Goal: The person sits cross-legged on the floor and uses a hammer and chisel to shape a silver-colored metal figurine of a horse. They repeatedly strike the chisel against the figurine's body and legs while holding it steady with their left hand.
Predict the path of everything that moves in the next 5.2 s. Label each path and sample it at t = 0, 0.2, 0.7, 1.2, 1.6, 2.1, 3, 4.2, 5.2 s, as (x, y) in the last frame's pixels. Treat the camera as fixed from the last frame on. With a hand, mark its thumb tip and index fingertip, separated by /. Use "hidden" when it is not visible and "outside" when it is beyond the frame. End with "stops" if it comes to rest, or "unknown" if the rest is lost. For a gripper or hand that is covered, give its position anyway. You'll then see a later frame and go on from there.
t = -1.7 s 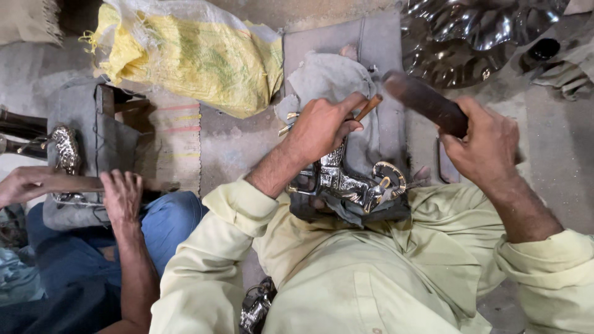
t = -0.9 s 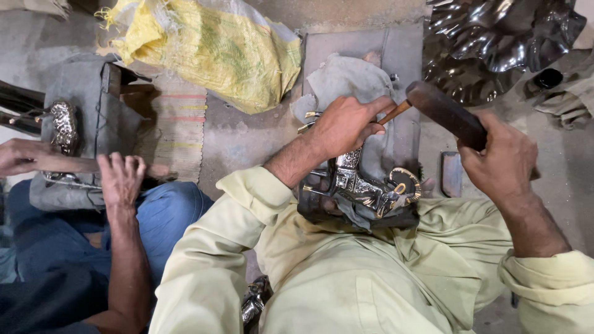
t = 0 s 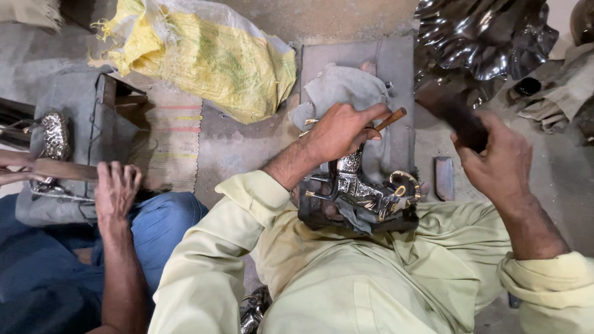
dark wooden mallet stick: (464, 123) (464, 128) (486, 124) (520, 113) (489, 119) (462, 138) stops
small brown chisel: (387, 122) (388, 122) (391, 125) (383, 128) (386, 127) (386, 130) (382, 129) (378, 129) (379, 133)
left hand: (380, 137)/(386, 112) (380, 138)/(387, 112) (382, 139)/(392, 114) (376, 141)/(385, 116) (377, 141)/(389, 116) (377, 143)/(386, 122) (373, 142)/(381, 120) (371, 143)/(377, 122) (367, 145)/(380, 124)
right hand: (460, 140)/(470, 119) (460, 142)/(471, 124) (459, 143)/(477, 135) (469, 141)/(483, 131) (463, 142)/(478, 121) (459, 145)/(478, 118) (466, 141)/(473, 124) (469, 143)/(482, 134) (461, 147)/(478, 132)

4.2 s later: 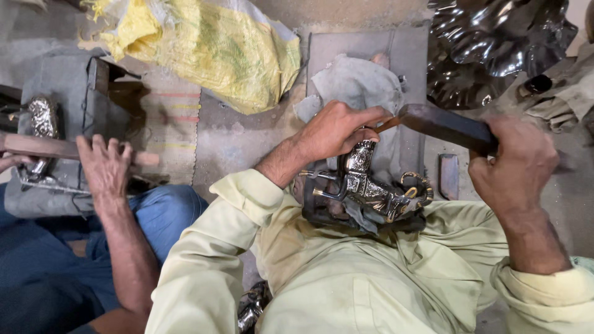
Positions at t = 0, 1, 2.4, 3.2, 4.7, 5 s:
dark wooden mallet stick: (473, 135) (472, 138) (476, 144) (450, 170) (450, 152) (488, 133)
right hand: (478, 141)/(493, 133) (471, 146)/(489, 131) (474, 152)/(487, 132) (433, 186)/(440, 172) (435, 170)/(445, 155) (457, 145)/(475, 136)

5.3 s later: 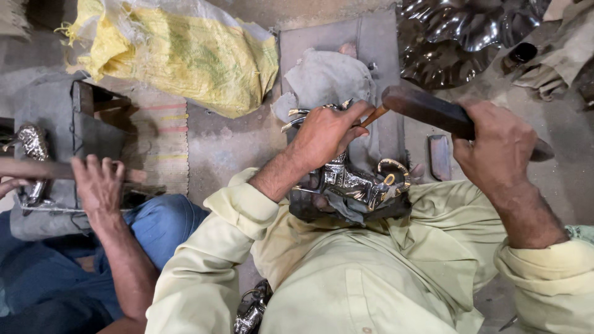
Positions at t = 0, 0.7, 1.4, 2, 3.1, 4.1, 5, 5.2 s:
dark wooden mallet stick: (457, 120) (456, 115) (469, 106) (451, 116) (447, 120) (450, 124) (440, 140) (434, 135)
small brown chisel: (370, 118) (373, 115) (376, 115) (374, 112) (379, 114) (380, 118) (347, 92) (363, 110)
left hand: (366, 132)/(367, 109) (368, 131)/(370, 106) (368, 132)/(374, 106) (367, 129)/(372, 102) (367, 131)/(379, 105) (369, 137)/(382, 110) (351, 112)/(349, 91) (362, 129)/(361, 100)
right hand: (459, 126)/(462, 106) (456, 125)/(465, 107) (450, 128)/(463, 113) (448, 126)/(455, 108) (444, 132)/(451, 117) (435, 134)/(448, 121) (421, 155)/(425, 144) (418, 153)/(420, 142)

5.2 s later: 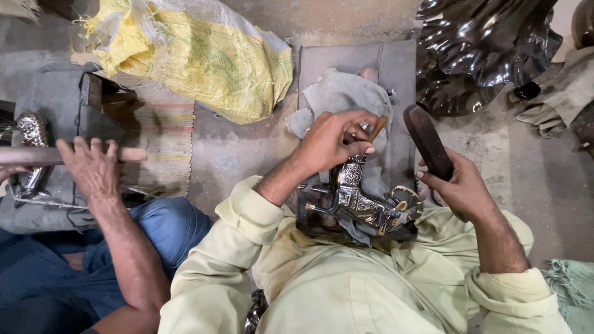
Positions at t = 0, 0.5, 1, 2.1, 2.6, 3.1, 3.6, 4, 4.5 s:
dark wooden mallet stick: (438, 161) (449, 132) (454, 113) (459, 119) (445, 131) (443, 132) (456, 115) (444, 118) (465, 106)
right hand: (421, 177)/(423, 165) (443, 136)/(451, 120) (440, 137)/(451, 121) (442, 140)/(452, 127) (439, 138)/(445, 125) (436, 141)/(444, 130) (434, 133)/(448, 129) (428, 136)/(438, 125) (434, 132)/(442, 121)

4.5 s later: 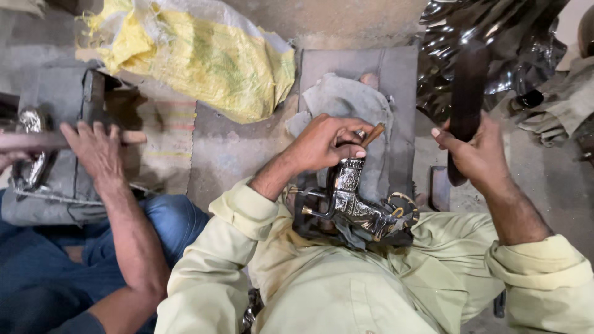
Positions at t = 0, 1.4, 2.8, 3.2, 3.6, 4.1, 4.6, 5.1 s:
dark wooden mallet stick: (465, 113) (433, 213) (457, 143) (457, 135) (484, 125) (466, 139) (460, 147) (464, 138)
small brown chisel: (370, 136) (304, 131) (366, 136) (367, 137) (369, 136) (371, 140) stops
left hand: (362, 155)/(373, 127) (315, 149)/(312, 128) (356, 148)/(365, 128) (357, 150)/(366, 127) (356, 148)/(368, 128) (365, 154)/(372, 130) stops
right hand: (434, 138)/(442, 127) (416, 202)/(414, 201) (458, 155)/(455, 127) (456, 149)/(463, 126) (460, 145)/(481, 128) (455, 149)/(474, 143) (460, 153)/(457, 130) (463, 150)/(474, 133)

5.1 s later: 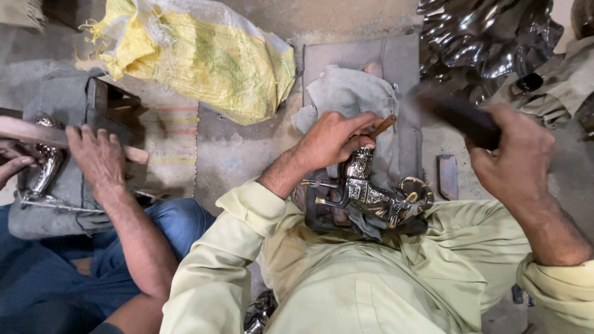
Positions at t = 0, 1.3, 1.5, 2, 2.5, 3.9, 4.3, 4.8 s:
dark wooden mallet stick: (471, 122) (469, 135) (470, 135) (477, 150) (472, 147) (463, 159) (470, 151) (484, 142)
small brown chisel: (381, 128) (384, 131) (385, 130) (382, 130) (387, 134) (391, 133) stops
left hand: (374, 144)/(380, 120) (378, 144)/(385, 120) (380, 144)/(387, 119) (380, 145)/(386, 120) (380, 148)/(386, 125) (384, 147)/(395, 121) (383, 148)/(391, 126) (384, 147)/(392, 125)
right hand: (471, 135)/(481, 116) (472, 143)/(469, 121) (472, 137)/(475, 125) (476, 159)/(474, 136) (472, 149)/(479, 138) (459, 177)/(465, 156) (470, 160)/(476, 143) (470, 149)/(486, 143)

